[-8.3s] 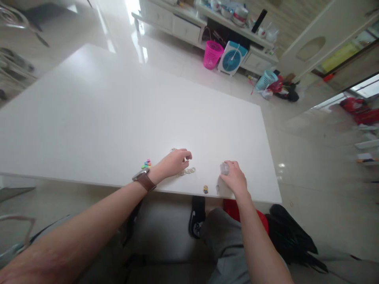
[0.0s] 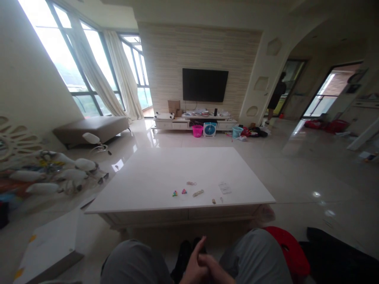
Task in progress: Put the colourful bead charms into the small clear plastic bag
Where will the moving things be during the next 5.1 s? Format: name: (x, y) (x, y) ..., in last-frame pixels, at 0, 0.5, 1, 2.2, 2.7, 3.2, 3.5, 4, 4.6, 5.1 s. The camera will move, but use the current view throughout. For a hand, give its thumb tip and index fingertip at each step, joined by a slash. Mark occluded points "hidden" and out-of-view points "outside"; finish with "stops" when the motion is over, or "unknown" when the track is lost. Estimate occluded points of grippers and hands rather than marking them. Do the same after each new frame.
small clear plastic container: (224, 188) (224, 188) (224, 188) (224, 188) (224, 188) (220, 184) (216, 185) (208, 185) (206, 184) (206, 179)
left hand: (211, 263)/(204, 238) (220, 259)/(212, 241) unknown

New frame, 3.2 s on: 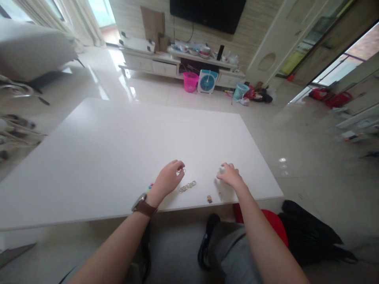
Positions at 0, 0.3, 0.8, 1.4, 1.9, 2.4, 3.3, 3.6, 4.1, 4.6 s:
small clear plastic container: (220, 174) (216, 175) (204, 176) stops
left hand: (182, 170)/(185, 171) (188, 171)/(193, 170) (191, 171)/(195, 170) (190, 169)/(194, 169) (188, 170)/(192, 169) (188, 168)/(195, 158) (179, 156)/(188, 141) (186, 151)/(192, 141) (194, 151)/(204, 145) (192, 168)/(208, 160)
right hand: (219, 175)/(222, 166) (214, 179)/(216, 174) (204, 179)/(206, 174) (204, 179)/(205, 174) (201, 174)/(200, 168) (206, 157)/(209, 158) (210, 159)/(205, 143) (196, 153)/(191, 141) (199, 154)/(191, 143) (199, 171)/(188, 155)

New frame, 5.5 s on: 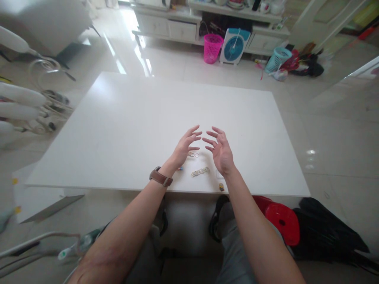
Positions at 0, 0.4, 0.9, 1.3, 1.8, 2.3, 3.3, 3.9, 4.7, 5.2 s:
gold metal key ring clasp: (205, 170) (205, 170) (205, 170) (205, 170) (205, 170) (205, 170) (205, 169) (204, 171) (201, 171) (209, 155)
left hand: (195, 135)/(201, 126) (199, 146)/(202, 146) (195, 145)/(196, 144) (197, 156)/(200, 156) (202, 166)/(205, 166) (206, 166)/(204, 166) (204, 167)/(203, 168) (201, 170)/(201, 170) (199, 169)/(198, 170) (212, 155)/(209, 155)
right hand: (219, 133)/(212, 128) (226, 145)/(219, 153) (210, 152)/(210, 155) (213, 152)/(211, 151) (216, 150)/(215, 150) (221, 148)/(219, 149) (216, 148)/(214, 149) stops

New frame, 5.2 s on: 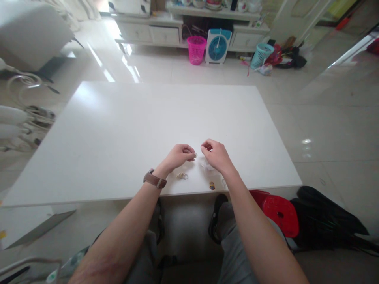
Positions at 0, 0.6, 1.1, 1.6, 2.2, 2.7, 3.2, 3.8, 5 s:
gold metal key ring clasp: (195, 155) (190, 146) (191, 147) (197, 147) (193, 148) (193, 145) (194, 146) (192, 149) (195, 148)
left hand: (198, 155)/(195, 156) (193, 145)/(190, 144) (194, 146)/(191, 145) (198, 147)/(195, 146) (196, 148)/(195, 146) (195, 145)/(194, 144) (197, 147)/(196, 146) stops
right hand: (203, 149)/(200, 150) (204, 166)/(202, 169) (201, 160)/(199, 162) (202, 146)/(203, 145) (196, 147)/(195, 148) (196, 147)/(195, 149) (196, 146)/(195, 146) (193, 148)/(192, 148) (196, 148)/(196, 148)

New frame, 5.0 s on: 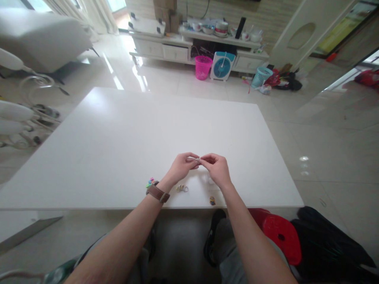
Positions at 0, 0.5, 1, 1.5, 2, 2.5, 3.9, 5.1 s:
gold metal key ring clasp: (199, 160) (198, 161) (197, 162) (200, 164) (205, 164) (210, 173) (210, 173) hidden
left hand: (203, 161)/(201, 160) (202, 162)/(201, 161) (202, 161)/(199, 163) (204, 165)/(201, 164) (202, 165)/(200, 161) (197, 162)/(199, 162) (194, 161)/(196, 161) (183, 187)/(186, 186)
right hand: (199, 160)/(200, 160) (199, 161)/(199, 162) (197, 162)/(200, 161) (199, 164)/(201, 163) (207, 164)/(207, 162) (213, 175)/(210, 174) (216, 172)/(212, 172) (206, 170)/(204, 171)

